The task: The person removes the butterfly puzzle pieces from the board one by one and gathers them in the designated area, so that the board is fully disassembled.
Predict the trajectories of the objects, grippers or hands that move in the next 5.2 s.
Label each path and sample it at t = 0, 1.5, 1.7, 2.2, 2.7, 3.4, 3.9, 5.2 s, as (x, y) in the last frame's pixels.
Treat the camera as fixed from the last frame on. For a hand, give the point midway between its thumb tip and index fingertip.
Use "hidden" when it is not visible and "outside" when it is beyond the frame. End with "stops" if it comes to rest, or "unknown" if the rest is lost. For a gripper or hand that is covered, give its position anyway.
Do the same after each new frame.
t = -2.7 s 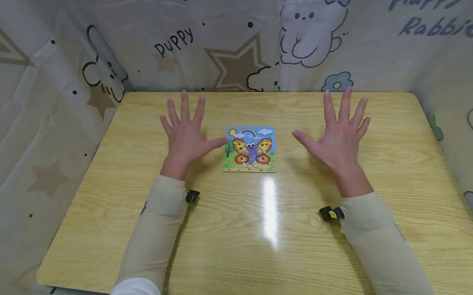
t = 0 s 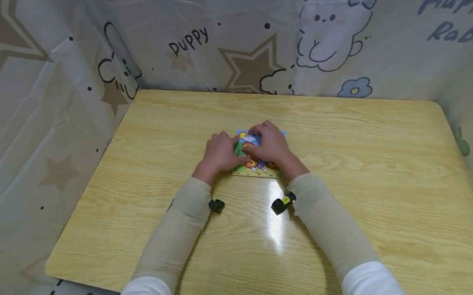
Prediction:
sun corner puzzle piece: (246, 138) (246, 137) (247, 136) (247, 136) (247, 137) (248, 136) (250, 133) (272, 130)
right hand: (245, 141) (246, 139) (248, 139) (251, 139) (250, 139) (251, 138) (252, 135) (275, 132)

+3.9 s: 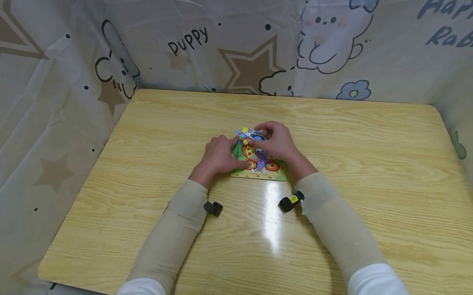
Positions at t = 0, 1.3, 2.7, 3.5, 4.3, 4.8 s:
sun corner puzzle piece: (249, 134) (272, 131) (301, 133) stops
right hand: (252, 136) (274, 134) (304, 135) (304, 136) (294, 135) (279, 138)

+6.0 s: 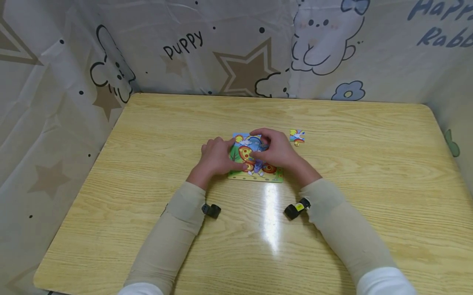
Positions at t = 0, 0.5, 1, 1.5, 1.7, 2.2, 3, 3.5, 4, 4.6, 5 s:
right hand: (249, 145) (248, 146) (248, 148) (248, 148) (248, 148) (248, 148) (254, 144) (254, 145) (253, 145) (255, 145) (261, 144)

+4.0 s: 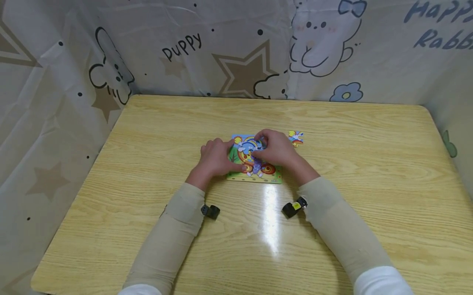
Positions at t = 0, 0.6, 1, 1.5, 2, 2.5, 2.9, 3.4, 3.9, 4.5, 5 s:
rainbow puzzle piece: (251, 145) (251, 146) (257, 143) (271, 143) (286, 142) (299, 141) (306, 140) (315, 139) stops
right hand: (252, 147) (254, 146) (260, 145) (274, 143) (287, 143) (301, 142) (309, 142) (317, 141) stops

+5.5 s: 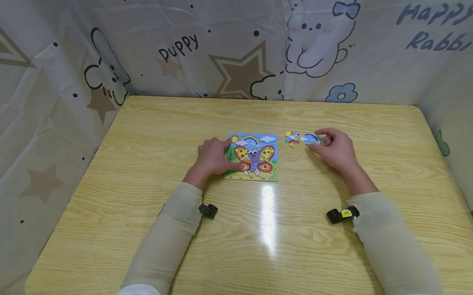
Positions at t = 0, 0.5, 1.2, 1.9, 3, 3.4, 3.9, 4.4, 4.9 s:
right hand: (309, 139) (293, 141) (276, 141) (267, 145) (268, 145) (268, 145) (265, 143) (264, 145) (264, 149)

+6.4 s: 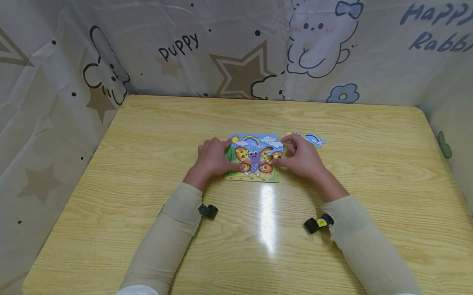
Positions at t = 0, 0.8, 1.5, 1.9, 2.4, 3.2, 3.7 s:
cloud corner puzzle piece: (276, 148) (298, 148) (319, 146) (329, 144) (338, 142) stops
right hand: (276, 152) (298, 152) (317, 149) (326, 147) (335, 144) stops

